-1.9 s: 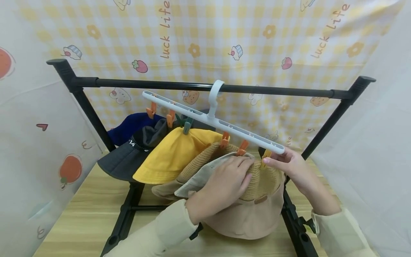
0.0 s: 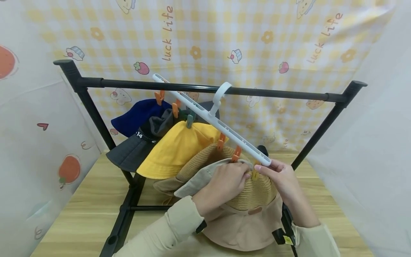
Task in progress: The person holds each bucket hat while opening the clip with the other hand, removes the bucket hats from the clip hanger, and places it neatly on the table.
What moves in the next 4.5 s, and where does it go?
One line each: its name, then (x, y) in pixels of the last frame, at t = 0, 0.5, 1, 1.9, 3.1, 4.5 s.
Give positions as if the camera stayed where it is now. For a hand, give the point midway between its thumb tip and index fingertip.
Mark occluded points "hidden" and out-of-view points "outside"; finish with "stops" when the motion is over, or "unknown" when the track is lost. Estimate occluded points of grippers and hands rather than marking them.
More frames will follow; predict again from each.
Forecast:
straw bucket hat with beige brim: (248, 208) (244, 210) (243, 210) (242, 210) (225, 218) (116, 212)
white clip hanger: (212, 119) (211, 118) (211, 117) (211, 117) (214, 119) (227, 118)
left hand: (248, 175) (246, 175) (244, 175) (240, 179) (222, 187) (73, 180)
right hand: (254, 166) (253, 163) (253, 162) (251, 163) (257, 167) (268, 165)

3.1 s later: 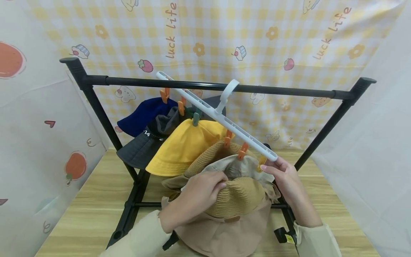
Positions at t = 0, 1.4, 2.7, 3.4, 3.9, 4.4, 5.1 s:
straw bucket hat with beige brim: (228, 216) (120, 208) (57, 201) (74, 194) (97, 179) (94, 180) (100, 175)
white clip hanger: (218, 116) (230, 115) stops
left hand: (225, 185) (78, 176) outside (36, 173) (70, 153) (107, 185) (124, 182)
right hand: (261, 165) (271, 163) stops

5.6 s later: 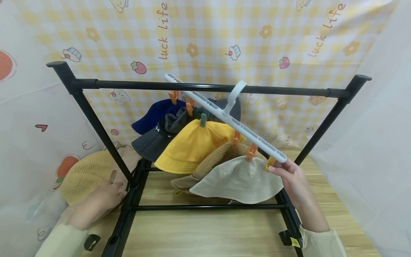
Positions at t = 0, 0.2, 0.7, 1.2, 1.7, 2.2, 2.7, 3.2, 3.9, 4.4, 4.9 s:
straw bucket hat with beige brim: (93, 180) (83, 190) stops
off-white bucket hat: (240, 181) (240, 181) (240, 181) (246, 182) (258, 185) (258, 188) (253, 189) (252, 189) (255, 184) (250, 181) (251, 182)
white clip hanger: (226, 116) (226, 116) (225, 116) (226, 116) (231, 122) (233, 122) (235, 122) (235, 124) (235, 123) (232, 122) (232, 122)
left hand: (122, 189) (146, 196) (218, 174) (237, 161) (245, 165) (248, 166) (249, 166) (252, 165) (251, 163) (247, 159) (245, 160)
right hand: (269, 164) (269, 165) (270, 165) (270, 166) (291, 165) (283, 170) (266, 164) (269, 158) (270, 146) (262, 147) (263, 149)

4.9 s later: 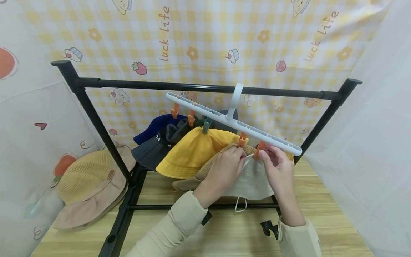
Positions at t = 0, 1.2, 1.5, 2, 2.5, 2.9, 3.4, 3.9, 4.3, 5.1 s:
off-white bucket hat: (249, 180) (245, 181) (245, 181) (239, 187) (225, 188) (199, 193) (138, 201) (95, 221) (84, 228) (92, 224)
left hand: (244, 160) (241, 159) (240, 161) (235, 167) (219, 168) (188, 174) (118, 190) (56, 209) (65, 205) (76, 197)

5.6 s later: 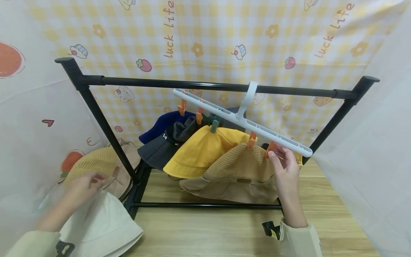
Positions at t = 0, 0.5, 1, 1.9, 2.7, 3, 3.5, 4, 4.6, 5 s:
straw bucket hat with brown brim: (238, 176) (238, 176) (243, 177) (251, 180) (245, 182) (242, 182) (247, 181) (245, 180) (242, 179) (242, 178)
left hand: (102, 181) (178, 165) (235, 151) (250, 148) (248, 151) (248, 150) (251, 150) (249, 148) (242, 146) (242, 145)
right hand: (271, 148) (272, 147) (272, 148) (279, 147) (256, 168) (257, 154) (260, 139) (257, 136) (254, 134) (253, 133)

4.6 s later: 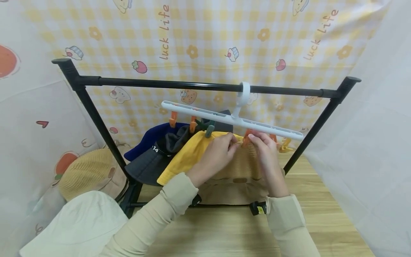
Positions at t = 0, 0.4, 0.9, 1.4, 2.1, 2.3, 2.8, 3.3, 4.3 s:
straw bucket hat with brown brim: (236, 176) (236, 175) (232, 178) (226, 183) (200, 189) (185, 192) (157, 219) (160, 223) (157, 223)
white clip hanger: (234, 121) (233, 120) (233, 120) (234, 120) (236, 120) (237, 119) (246, 119) (249, 120) (250, 119)
left hand: (236, 145) (236, 144) (233, 146) (226, 154) (191, 156) (175, 160) (150, 180) (152, 186) (135, 209)
right hand: (247, 133) (247, 131) (246, 131) (246, 130) (249, 132) (251, 131) (258, 130) (261, 130) (262, 131)

